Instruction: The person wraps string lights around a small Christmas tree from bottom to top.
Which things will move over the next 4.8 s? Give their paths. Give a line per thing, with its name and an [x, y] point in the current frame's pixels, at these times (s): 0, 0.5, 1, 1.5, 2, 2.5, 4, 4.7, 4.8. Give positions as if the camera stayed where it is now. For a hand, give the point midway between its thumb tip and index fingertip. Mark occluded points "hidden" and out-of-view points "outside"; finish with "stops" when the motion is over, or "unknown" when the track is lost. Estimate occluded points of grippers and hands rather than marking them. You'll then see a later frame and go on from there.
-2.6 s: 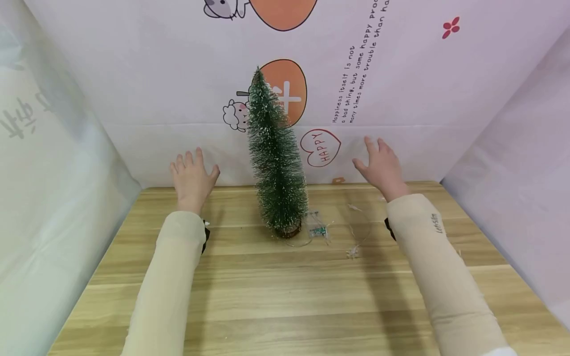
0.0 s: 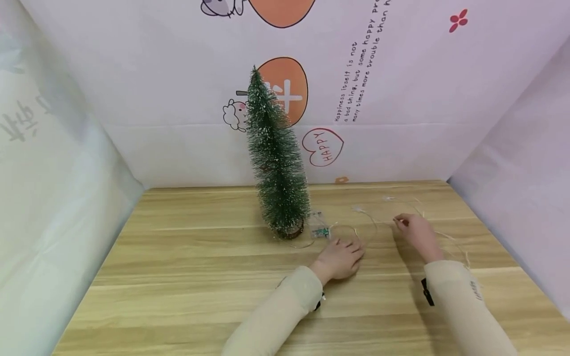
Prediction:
string lights with stars and snowflakes: [375, 225] [378, 227] [361, 230] [359, 198] [364, 186] [365, 182] [358, 161] [362, 156] [362, 156]
left hand: [369, 257] [367, 247] [359, 206] [358, 198] [352, 190] [342, 182] [312, 165] stops
right hand: [400, 221] [396, 211] [382, 203] [369, 197] [384, 184] [387, 174] [424, 163] [427, 154] [433, 154]

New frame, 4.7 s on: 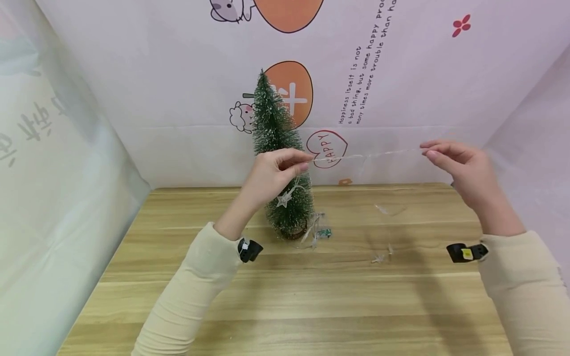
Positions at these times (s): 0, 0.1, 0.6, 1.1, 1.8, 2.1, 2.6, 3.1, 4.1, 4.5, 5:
string lights with stars and snowflakes: [365, 156] [365, 156] [366, 151] [365, 140] [378, 117] [381, 116] [399, 128] [383, 136] [367, 136] [363, 136] [353, 135]
left hand: [317, 164] [316, 167] [312, 163] [310, 152] [323, 135] [325, 134] [326, 132] [341, 69] [383, 56] [381, 64] [371, 52]
right hand: [429, 156] [436, 156] [448, 153] [469, 140] [501, 52] [489, 32] [462, 25] [427, 37] [404, 52] [402, 53] [397, 61]

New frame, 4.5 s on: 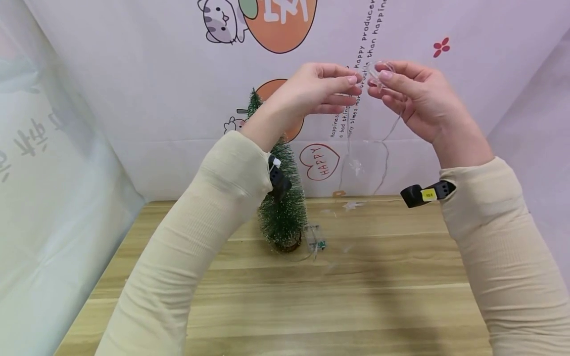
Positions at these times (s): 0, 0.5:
left hand: [365, 82] [356, 71]

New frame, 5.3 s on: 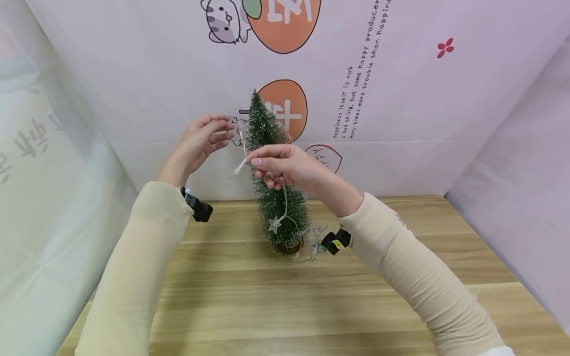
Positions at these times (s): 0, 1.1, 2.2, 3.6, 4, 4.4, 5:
string lights with stars and snowflakes: [285, 193] [266, 198] [264, 199] [280, 196] [280, 192] [282, 189] [283, 175]
left hand: [234, 120] [234, 139] [254, 179] [234, 168] [229, 166] stops
right hand: [255, 163] [278, 203] [277, 206] [317, 227] [320, 223] [336, 202] [372, 184]

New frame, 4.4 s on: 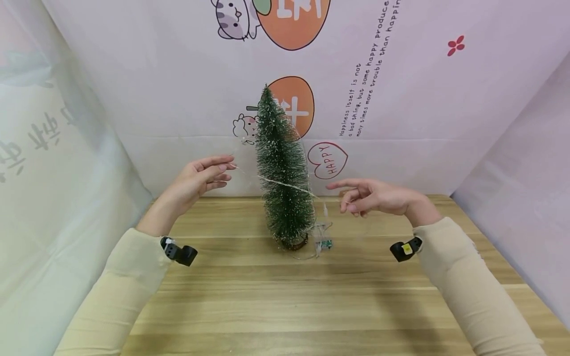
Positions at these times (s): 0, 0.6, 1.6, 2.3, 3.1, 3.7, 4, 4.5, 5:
string lights with stars and snowflakes: [289, 186] [289, 172] [283, 163] [284, 161] [282, 159] [279, 150] [275, 141] [280, 133] [282, 134]
left hand: [236, 162] [234, 162] [250, 171] [249, 164] [248, 137] [247, 130] [247, 131] [250, 132] [251, 133]
right hand: [342, 200] [380, 182] [426, 107] [447, 66] [412, 61] [353, 54] [327, 53] [297, 60] [273, 77]

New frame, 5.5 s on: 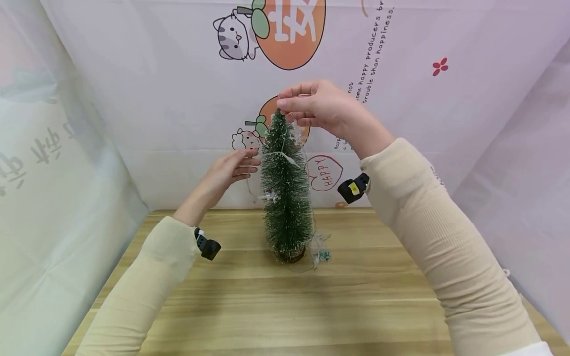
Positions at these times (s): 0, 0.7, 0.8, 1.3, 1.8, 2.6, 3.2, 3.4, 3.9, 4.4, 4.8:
left hand: [257, 151] [262, 158] [263, 159] [265, 164] [265, 164] [267, 167] [267, 167] [264, 164] [259, 156] stops
right hand: [283, 104] [292, 115] [293, 116] [292, 119] [296, 123] [312, 141] [323, 124] [323, 117] [319, 86] [308, 83] [317, 80]

